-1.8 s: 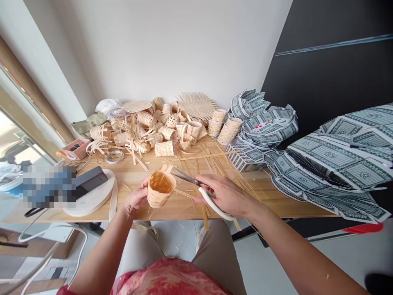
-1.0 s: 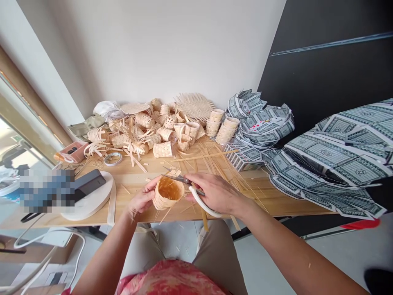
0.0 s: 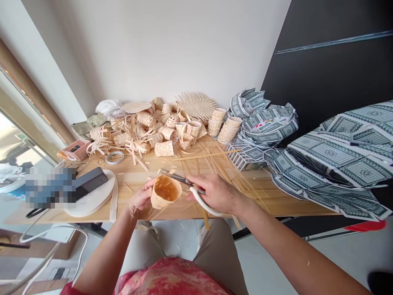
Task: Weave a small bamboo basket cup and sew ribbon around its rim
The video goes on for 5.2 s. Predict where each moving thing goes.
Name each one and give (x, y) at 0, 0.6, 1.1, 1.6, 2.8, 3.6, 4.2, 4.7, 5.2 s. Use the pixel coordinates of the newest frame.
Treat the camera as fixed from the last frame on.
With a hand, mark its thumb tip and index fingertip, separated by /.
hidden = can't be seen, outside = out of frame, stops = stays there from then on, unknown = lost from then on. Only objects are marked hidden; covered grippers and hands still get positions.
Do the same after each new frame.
small woven bamboo cup: (165, 191) (168, 193) (163, 189) (165, 190) (162, 184) (168, 184) (167, 184) (166, 184) (165, 173)
white-handled scissors: (193, 188) (193, 187) (196, 176) (193, 182) (199, 175) (197, 181) (196, 181) (195, 180) (200, 164)
left hand: (154, 191)/(164, 181) (158, 191)/(168, 182) (153, 186)/(162, 179) (155, 187)/(165, 179) (151, 187)/(159, 170) (159, 189)/(164, 167) (159, 189)/(163, 169) (158, 189)/(162, 169) (158, 184)/(149, 156)
right hand: (186, 196)/(184, 185) (184, 195)/(188, 188) (188, 187)/(189, 178) (188, 190)/(188, 179) (191, 182)/(194, 176) (192, 186)/(192, 178) (190, 187)/(191, 179) (190, 187)/(190, 181) (189, 172)/(191, 167)

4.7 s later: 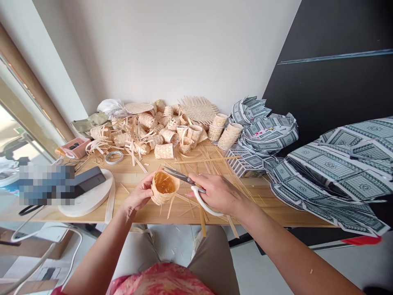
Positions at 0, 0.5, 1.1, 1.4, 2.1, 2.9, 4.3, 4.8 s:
small woven bamboo cup: (165, 187) (164, 176) (167, 169) (170, 170) (178, 172) (166, 166) (150, 174) (135, 185)
white-handled scissors: (194, 185) (200, 169) (198, 168) (193, 168) (200, 168) (282, 211) hidden (264, 201)
left hand: (156, 192)/(161, 172) (157, 187)/(149, 158) (170, 179)/(143, 157) unknown
right hand: (188, 192)/(189, 185) (189, 176)/(191, 172) (184, 170)/(188, 164) (180, 169)/(188, 162) (189, 169)/(193, 162) (283, 213)/(278, 203) unknown

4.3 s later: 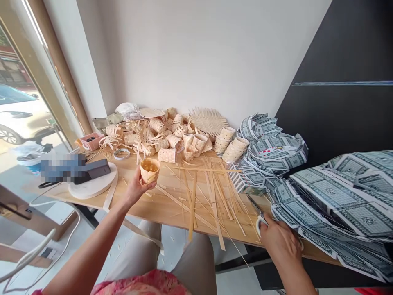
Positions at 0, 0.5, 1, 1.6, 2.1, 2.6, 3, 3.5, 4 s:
small woven bamboo cup: (149, 170) (134, 178) (141, 179) (135, 168) (131, 167) (130, 167) (133, 168) (136, 170) (140, 169)
white-handled scissors: hidden (259, 217) (265, 224) stops
bunch of long bamboo strips: (195, 201) (195, 201) (195, 201) (195, 201) (175, 197) (198, 184) (214, 187) (216, 189) (223, 194)
left hand: (157, 182)/(150, 167) (141, 187)/(137, 173) (145, 189)/(145, 171) (144, 177)/(137, 164) (139, 174)/(132, 163) (139, 174)/(131, 163) (141, 175)/(134, 163) (143, 179)/(136, 165) (148, 178)/(142, 166)

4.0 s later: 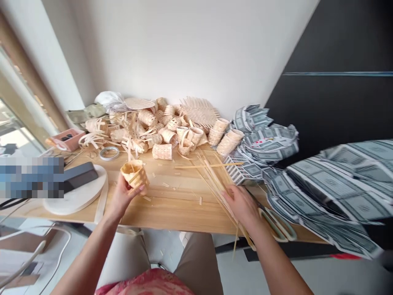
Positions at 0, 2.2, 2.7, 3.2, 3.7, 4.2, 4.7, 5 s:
small woven bamboo cup: (134, 175) (161, 184) stops
white ribbon: (101, 205) (101, 205) (101, 205) (107, 221) (112, 234) (128, 221) (124, 214) (140, 240)
left hand: (144, 184)/(134, 169) (203, 268)/(219, 256) unknown

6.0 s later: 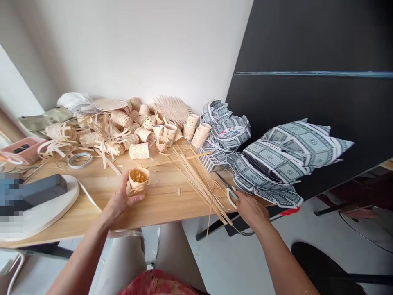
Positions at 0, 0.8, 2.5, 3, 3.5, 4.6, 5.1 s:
small woven bamboo cup: (138, 181) (131, 182) (110, 184) (111, 173) (99, 169) (64, 183) (57, 192)
white-handled scissors: (231, 191) (226, 209) hidden (236, 198) hidden (234, 195) (234, 195)
small bamboo offcuts: (134, 198) (134, 198) (134, 198) (134, 198) (134, 198) (144, 208) (147, 214)
left hand: (144, 195)/(134, 171) (131, 184)/(121, 170) (120, 188)/(96, 175) (119, 178)/(111, 169) (109, 175)/(98, 167) (73, 189)/(59, 177) (66, 197)/(57, 184)
right hand: (238, 198)/(235, 194) (220, 219)/(216, 200) unknown

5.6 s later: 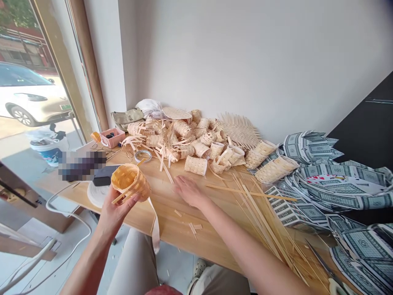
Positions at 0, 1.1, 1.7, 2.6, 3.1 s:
small woven bamboo cup: (130, 183) (141, 183) (131, 185) (151, 185) (157, 185)
small bamboo offcuts: (193, 227) (193, 227) (193, 227) (193, 227) (199, 245)
left hand: (138, 193)/(130, 178) (149, 192)/(140, 177) (141, 195)/(130, 176) (162, 200)/(150, 178) (167, 203)/(155, 177)
right hand: (175, 187)/(174, 179) (201, 215)/(199, 201) (195, 184)/(197, 179) (221, 233)/(223, 214) (207, 227)/(209, 210)

